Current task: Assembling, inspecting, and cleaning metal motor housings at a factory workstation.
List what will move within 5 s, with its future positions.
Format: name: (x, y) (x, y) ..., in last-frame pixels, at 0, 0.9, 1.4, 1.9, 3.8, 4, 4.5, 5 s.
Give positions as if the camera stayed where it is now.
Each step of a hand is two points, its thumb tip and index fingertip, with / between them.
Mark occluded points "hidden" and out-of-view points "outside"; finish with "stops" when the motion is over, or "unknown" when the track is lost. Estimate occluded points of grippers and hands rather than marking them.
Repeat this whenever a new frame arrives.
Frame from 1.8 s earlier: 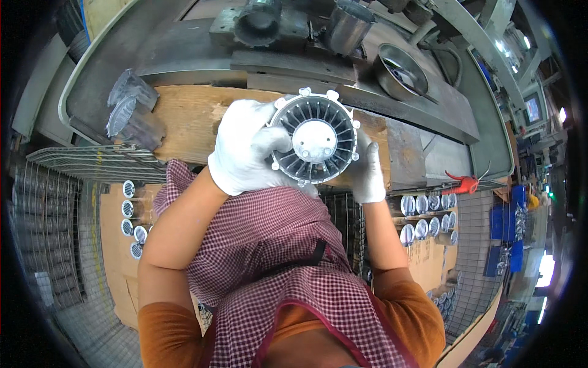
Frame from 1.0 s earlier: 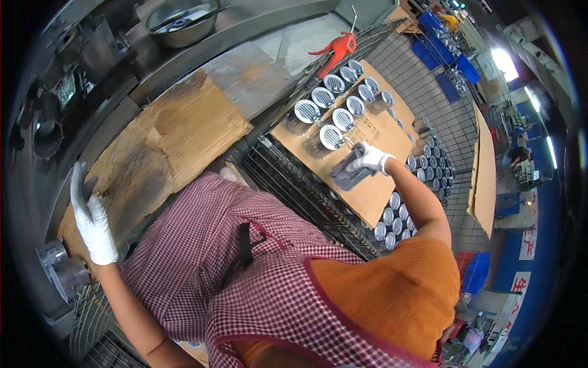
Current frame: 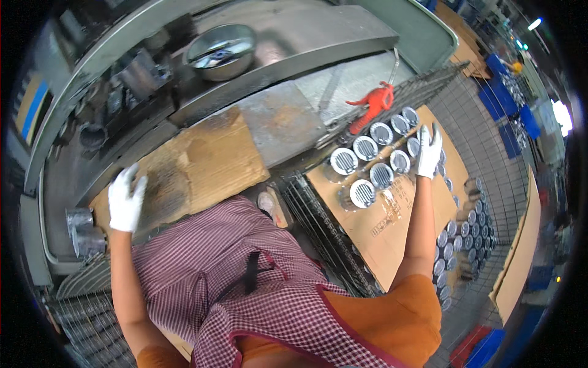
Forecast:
red air blow gun: (378, 100) (221, 245) (215, 258) (317, 244) (308, 229) (314, 231) (325, 239) (306, 254)
left hand: (142, 182)/(134, 167) (135, 174)/(134, 163) (150, 178)/(147, 167) (162, 184)/(162, 177) (141, 189)/(144, 183) unknown
right hand: (419, 130)/(432, 123) (216, 264)/(219, 247) (212, 277)/(212, 259) (322, 259)/(307, 263) (308, 261)/(313, 248) (306, 258)/(316, 243) (313, 255)/(327, 242) (292, 267)/(303, 255)

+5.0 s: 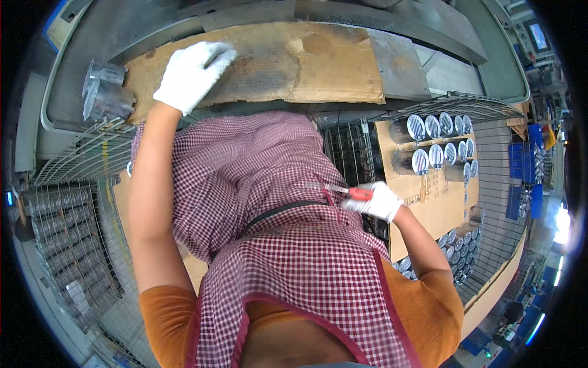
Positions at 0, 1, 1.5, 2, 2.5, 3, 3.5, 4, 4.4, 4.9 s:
red air blow gun: (360, 194) (433, 98) (476, 94) (479, 92) (481, 93) (469, 90) (316, 176) (310, 186) (311, 177) (321, 144)
left hand: (226, 60)/(223, 51) (227, 62)/(222, 59) (240, 57)/(236, 54) (253, 58)/(248, 54) (256, 58)/(252, 55) (246, 52)/(244, 48) (244, 52)/(240, 51) unknown
right hand: (346, 202)/(352, 195) (413, 100)/(418, 92) (468, 82)/(481, 92) (451, 62)/(451, 68) (457, 60)/(460, 63) (448, 92)/(442, 87) (297, 206)/(296, 185) (286, 211)/(283, 194) (288, 206)/(288, 188) (294, 164)/(302, 150)

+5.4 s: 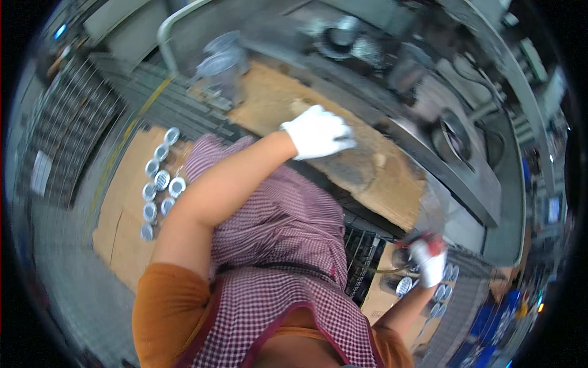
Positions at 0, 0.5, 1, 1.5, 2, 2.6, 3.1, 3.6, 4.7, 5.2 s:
red air blow gun: (430, 243) (472, 252) (472, 252) (472, 252) (472, 252) (472, 252) (472, 252) (472, 252) (389, 215) (392, 205)
finned cylindrical metal motor housing: (409, 69) (409, 69) (391, 68) (353, 129) (350, 133) (350, 133) (350, 133) (350, 133) (383, 163) (379, 154)
finned cylindrical metal motor housing: (341, 38) (341, 38) (341, 38) (321, 29) (398, 60) (394, 67) stops
finned cylindrical metal motor housing: (221, 78) (221, 78) (221, 78) (221, 78) (221, 78) (230, 84) (309, 35) (317, 38) (326, 36) (326, 36)
left hand: (348, 145)/(342, 139) (346, 146)/(340, 138) (344, 99)/(337, 91) (335, 43)/(322, 44) (397, 78)/(395, 69) (250, 62)/(223, 68) (298, 28)/(305, 31) (339, 55)/(324, 44) (379, 185)/(387, 166) (370, 174)/(375, 156)
right hand: (415, 248)/(420, 240) (462, 203)/(472, 207) (385, 65)/(396, 70) (343, 142)/(357, 132) (374, 88)/(387, 97) (379, 86)/(388, 93) (455, 196)/(458, 197) (457, 219)/(456, 224) (376, 217)/(378, 209) (376, 210)/(380, 213)

